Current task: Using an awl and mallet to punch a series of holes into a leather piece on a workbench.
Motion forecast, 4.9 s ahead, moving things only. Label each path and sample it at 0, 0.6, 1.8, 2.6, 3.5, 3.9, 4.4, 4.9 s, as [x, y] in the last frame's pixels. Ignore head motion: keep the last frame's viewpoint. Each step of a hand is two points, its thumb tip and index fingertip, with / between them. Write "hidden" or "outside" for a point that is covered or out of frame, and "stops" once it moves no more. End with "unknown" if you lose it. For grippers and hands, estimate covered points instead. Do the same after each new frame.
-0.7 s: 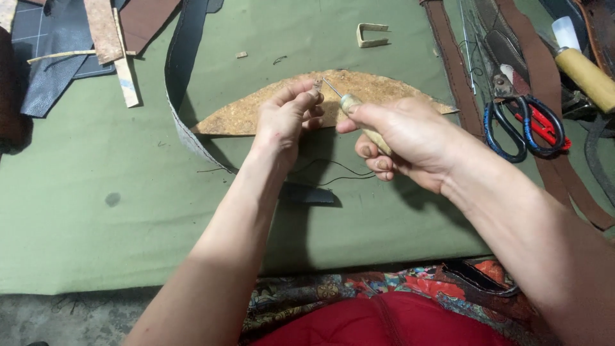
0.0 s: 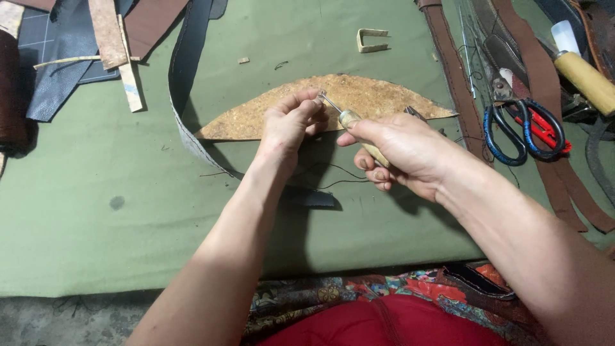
wooden-handled awl: [353, 124] [353, 126] [359, 134] [359, 135] [360, 140] [357, 136] [364, 140] [367, 140]
small metal fastener: [322, 95] [319, 96] [328, 106] [328, 107] [327, 108] [330, 108] [333, 111] [335, 113]
left hand: [320, 101]/[320, 96] [320, 98]/[320, 100] [326, 109]/[327, 106] [326, 110]/[327, 107] [327, 110]/[329, 107] [328, 112]/[328, 107] [330, 113]/[329, 104] [331, 116]/[336, 109]
right hand: [348, 126]/[343, 140] [348, 129]/[343, 144] [357, 143]/[357, 164] [355, 138]/[349, 156] [359, 145]/[366, 143] [357, 139]/[351, 153] [365, 143]/[368, 139] [367, 134]/[349, 151]

